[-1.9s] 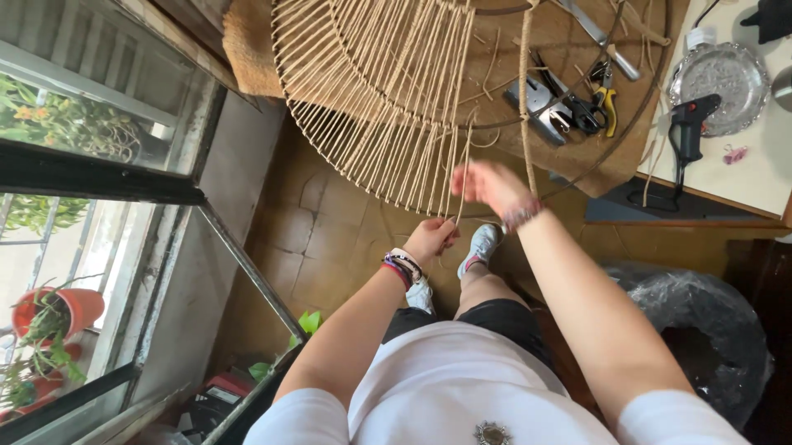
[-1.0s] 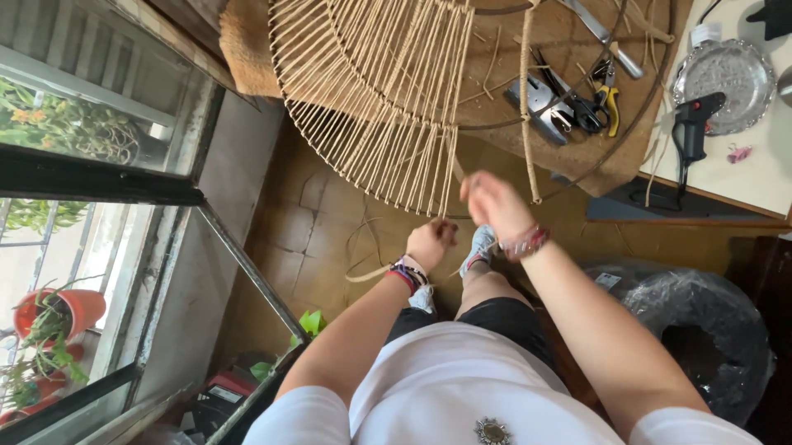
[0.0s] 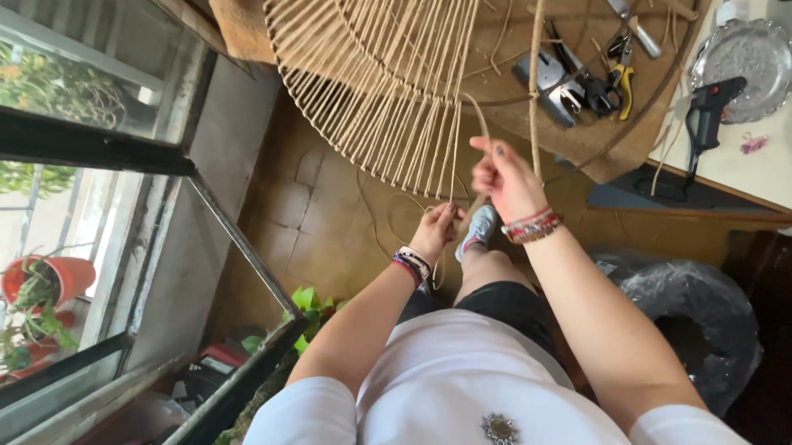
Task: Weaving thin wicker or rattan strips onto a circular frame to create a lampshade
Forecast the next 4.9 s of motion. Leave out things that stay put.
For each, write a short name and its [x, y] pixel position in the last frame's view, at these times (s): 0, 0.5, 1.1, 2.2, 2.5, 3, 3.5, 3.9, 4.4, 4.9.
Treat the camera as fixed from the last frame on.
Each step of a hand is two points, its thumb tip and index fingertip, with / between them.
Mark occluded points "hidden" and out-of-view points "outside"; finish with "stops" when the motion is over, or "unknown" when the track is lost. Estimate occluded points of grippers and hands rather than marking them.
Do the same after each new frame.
long tan wicker strand: [488, 155] [474, 177] [519, 194] [507, 186] [486, 210] [459, 191] [470, 183] [496, 206] [463, 217] [481, 199]
left hand: [456, 204]/[464, 215] [454, 208]/[462, 212] [451, 202]/[461, 199] [450, 203]/[460, 202] [449, 202]/[460, 202] [443, 183]/[448, 186] [435, 180]/[438, 176] [450, 223]/[461, 225] [463, 226]/[467, 244] [469, 236]/[453, 240]
right hand: [492, 159]/[475, 148] [482, 175]/[463, 157] [487, 253]/[482, 246] [487, 203]/[475, 185] [470, 252]/[476, 250] [481, 195]/[474, 195] [474, 183]/[470, 180] [503, 255]/[497, 255] [493, 237]/[494, 243] [490, 237]/[473, 224]

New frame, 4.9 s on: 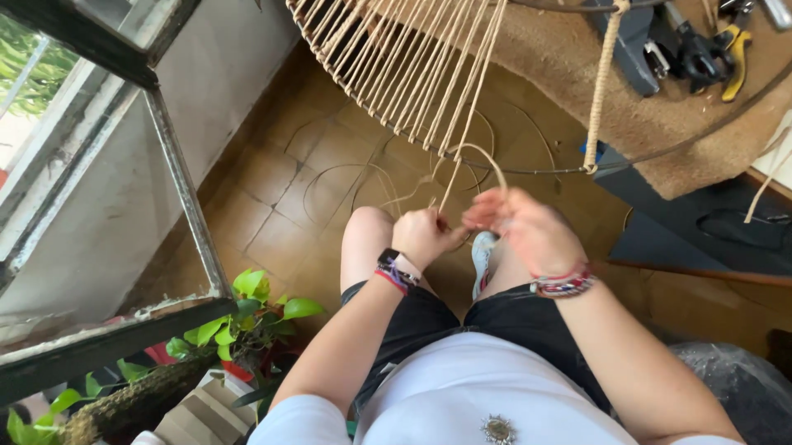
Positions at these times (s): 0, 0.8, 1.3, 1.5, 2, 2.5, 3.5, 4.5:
long tan wicker strand: [495, 173] [474, 215] [452, 213] [449, 217] [462, 217] [473, 223] [466, 216] [451, 218]
left hand: [466, 230]/[442, 232] [470, 223]/[465, 249] [472, 241]/[453, 249] [456, 228]/[456, 231] [463, 225]/[463, 244] [467, 222]/[453, 247] [465, 222]/[471, 239] [450, 228]/[472, 218]
right hand: [498, 223]/[477, 200] [493, 267]/[487, 257] [497, 253]/[477, 227] [500, 258]/[491, 262] [491, 270]/[486, 269] [496, 258]/[484, 252] [496, 271]/[492, 269] [461, 236]/[471, 237]

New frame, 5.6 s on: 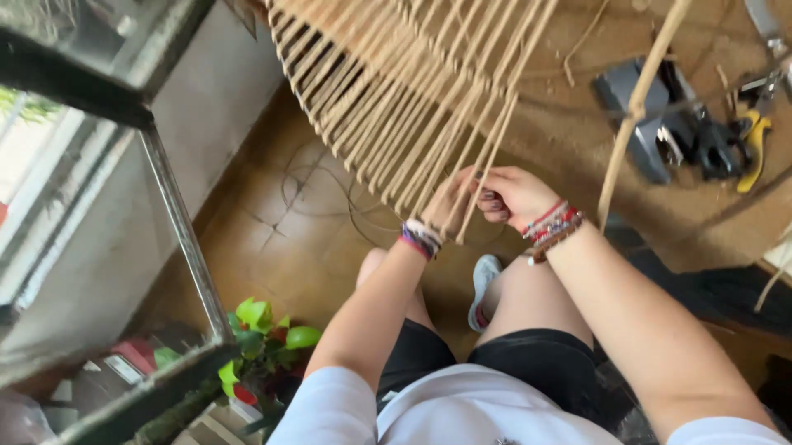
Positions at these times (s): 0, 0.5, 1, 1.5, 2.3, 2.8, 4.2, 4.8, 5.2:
long tan wicker strand: [476, 188] [531, 63] [535, 106] [515, 201] [484, 238] [523, 244] [481, 231] [505, 236] [571, 225]
left hand: [479, 184]/[484, 175] [525, 103]/[523, 73] [541, 103]/[518, 131] [459, 244]/[454, 235] [471, 255]/[461, 256] [480, 253]/[466, 253] [466, 240]/[472, 254] [475, 249]/[476, 259] [476, 236]/[496, 255]
right hand: [478, 178]/[482, 186] [559, 26]/[545, 41] [556, 112]/[535, 121] [584, 191]/[553, 196] [492, 303]/[486, 305] [502, 288]/[487, 279] [490, 313]/[482, 311] [482, 291]/[474, 288] [475, 339]/[482, 349]

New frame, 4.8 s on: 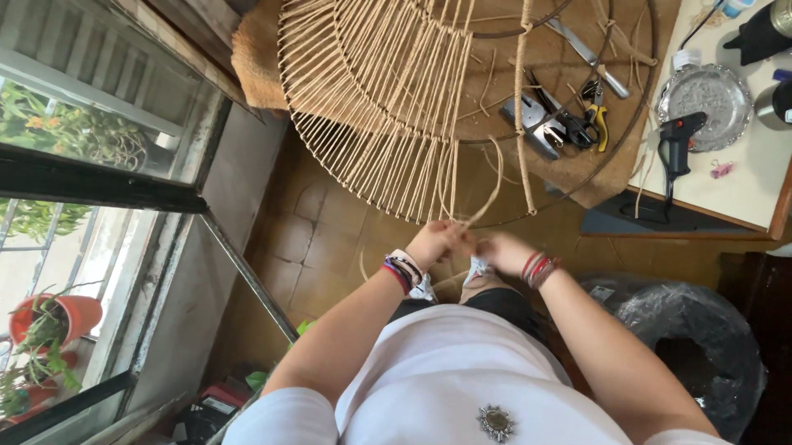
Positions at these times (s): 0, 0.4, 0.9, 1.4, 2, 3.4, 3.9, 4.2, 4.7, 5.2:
long tan wicker strand: [476, 218] [509, 202] [487, 158] [502, 191] [462, 225] [470, 126] [494, 17] [475, 18] [512, 50] [493, 164]
left hand: [462, 229]/[464, 235] [459, 222]/[473, 229] [444, 219]/[449, 227] [454, 240]/[440, 240] [456, 230]/[454, 234] [480, 150]/[467, 123] [488, 51]/[482, 36] [472, 1]/[472, 11] [485, 82]/[478, 91] [441, 179]/[435, 191]
right hand: [473, 252]/[468, 252] [478, 282]/[484, 288] [481, 167]/[489, 158] [492, 199]/[472, 183] [488, 237]/[480, 235] [455, 114]/[443, 114] [478, 23]/[470, 29] outside [519, 34]/[517, 43] [521, 80]/[502, 97]

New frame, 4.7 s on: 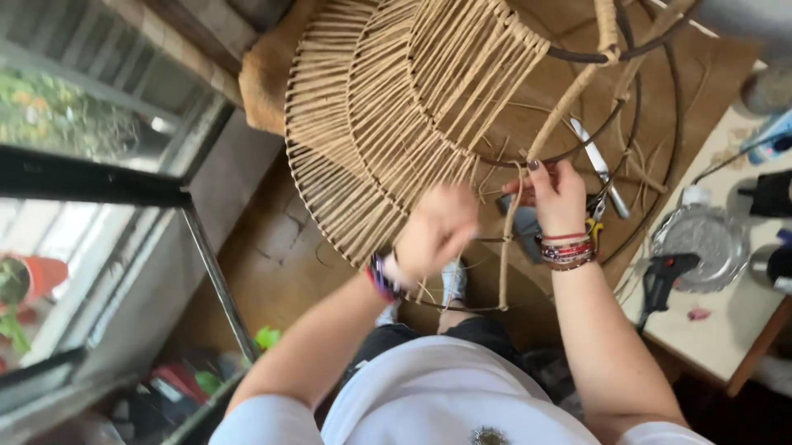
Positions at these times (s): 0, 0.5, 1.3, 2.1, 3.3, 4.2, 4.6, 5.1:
long tan wicker strand: [517, 185] [470, 292] [460, 266] [443, 286] [434, 296] [459, 278] [459, 272] [454, 255]
left hand: [478, 224]/[470, 226] [419, 275]/[412, 281] [435, 280]/[416, 277] [433, 282]/[421, 290] [428, 287]/[421, 292] [409, 266]/[420, 251] [406, 275]/[420, 264] [411, 286]/[404, 285]
right hand: [532, 162]/[528, 167] [513, 241]/[490, 249] [520, 204]/[488, 217] [441, 338]/[438, 342] [458, 296]/[450, 317] [457, 288]/[465, 269] [472, 257]/[480, 243] [501, 175]/[486, 143]

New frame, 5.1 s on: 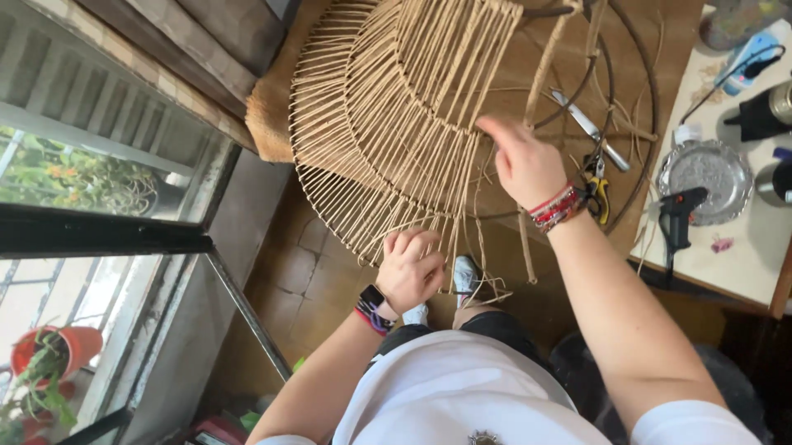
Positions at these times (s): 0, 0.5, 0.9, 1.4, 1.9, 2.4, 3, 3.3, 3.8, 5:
long tan wicker strand: [478, 229] [484, 190] [490, 162] [492, 166] [496, 142] [495, 148] [480, 146] [513, 142] [474, 194] [522, 142]
left hand: [444, 265]/[437, 266] [459, 205]/[452, 195] [472, 153]/[479, 125] [476, 207]/[474, 170] [503, 156]/[499, 138] outside/[517, 24] outside [491, 190]/[488, 191] [466, 180]/[470, 174] [489, 203]/[471, 149]
right hand: [505, 147]/[485, 120] [513, 147]/[517, 143] [522, 140]/[524, 142] [524, 88]/[511, 84] [485, 80]/[458, 53] [517, 23]/[513, 9] [556, 68]/[529, 70] [533, 72]/[525, 82] [492, 247]/[488, 249] [568, 119]/[535, 101]

